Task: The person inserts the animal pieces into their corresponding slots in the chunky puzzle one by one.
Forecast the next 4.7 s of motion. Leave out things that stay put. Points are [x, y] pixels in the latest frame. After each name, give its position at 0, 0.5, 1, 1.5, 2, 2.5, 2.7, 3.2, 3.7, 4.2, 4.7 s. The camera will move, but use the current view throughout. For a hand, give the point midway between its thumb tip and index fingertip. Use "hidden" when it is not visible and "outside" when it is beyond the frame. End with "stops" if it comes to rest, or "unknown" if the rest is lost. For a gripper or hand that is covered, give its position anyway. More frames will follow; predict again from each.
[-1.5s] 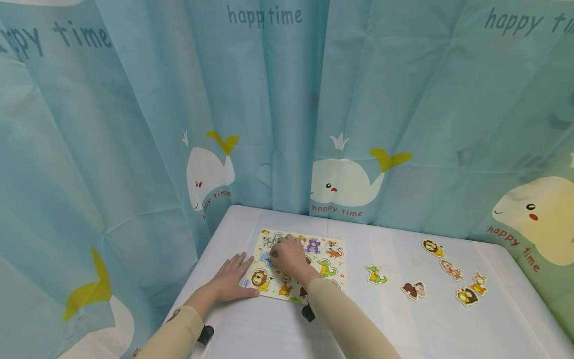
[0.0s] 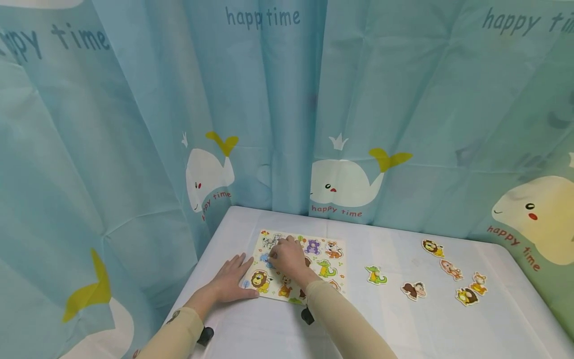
right hand: [269, 259] [280, 245] [305, 239] [336, 249] [369, 249] [411, 255] [433, 261] [469, 276] [473, 289] [475, 297] [474, 299]

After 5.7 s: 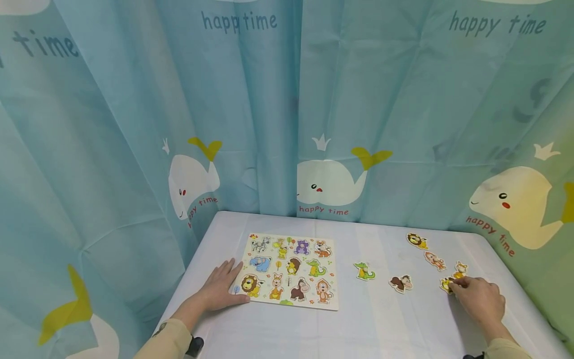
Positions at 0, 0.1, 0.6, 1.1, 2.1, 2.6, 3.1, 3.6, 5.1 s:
brown and yellow animal puzzle piece: [449, 285] [449, 285] [444, 282] [425, 270] [374, 260] [345, 259] [319, 260] [305, 263] [294, 267]
right hand: [457, 287] [457, 288] [453, 283] [431, 272] [376, 262] [345, 260] [319, 260] [305, 263] [293, 266]

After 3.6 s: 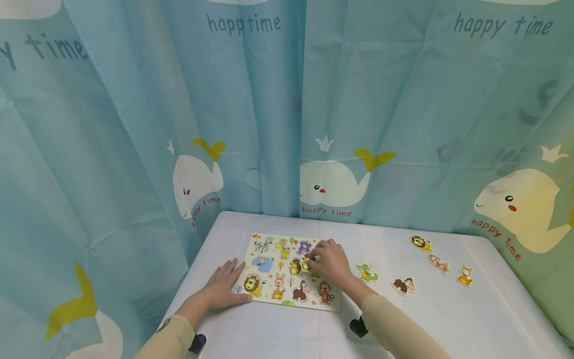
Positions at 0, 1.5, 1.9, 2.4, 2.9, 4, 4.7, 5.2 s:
brown and yellow animal puzzle piece: [307, 263] [296, 267] stops
right hand: [308, 263] [295, 267] [295, 267] [296, 267] [296, 268] [296, 267] [325, 249] [347, 250]

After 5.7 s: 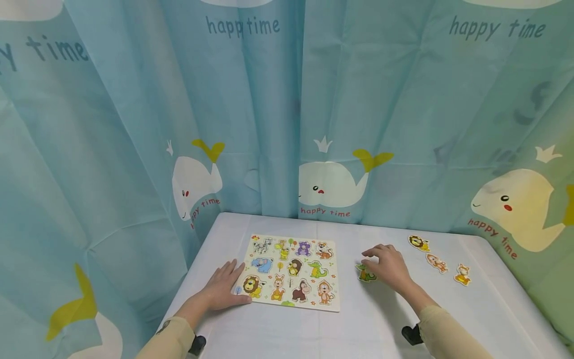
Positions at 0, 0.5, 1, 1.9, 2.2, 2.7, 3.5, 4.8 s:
green crocodile puzzle piece: [366, 273] [366, 273] [366, 273] [366, 274] [366, 273] [366, 273] [365, 274] [352, 269]
right hand: [363, 260] [368, 267] [369, 273] [368, 274] [368, 274] [367, 274] [367, 274] [354, 268]

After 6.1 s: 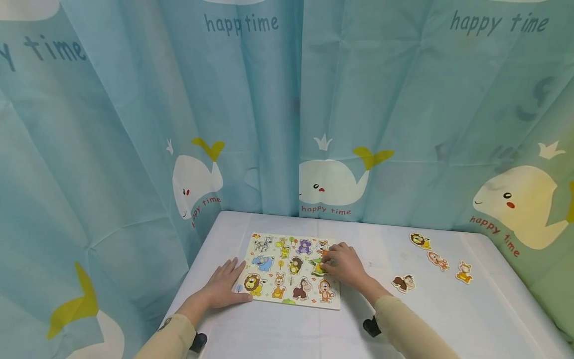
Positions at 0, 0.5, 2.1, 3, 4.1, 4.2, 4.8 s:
right hand: [322, 268] [318, 268] [318, 269] [318, 269] [341, 257] [345, 256] [365, 254]

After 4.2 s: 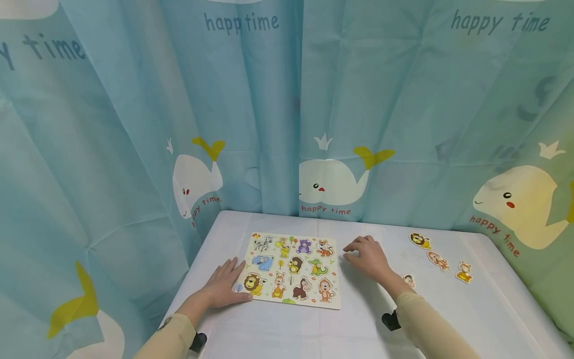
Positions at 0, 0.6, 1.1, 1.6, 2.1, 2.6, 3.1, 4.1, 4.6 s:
right hand: [345, 255] [365, 254] [392, 252] [413, 254] [426, 249] [425, 247] [424, 245] [415, 249] [417, 249]

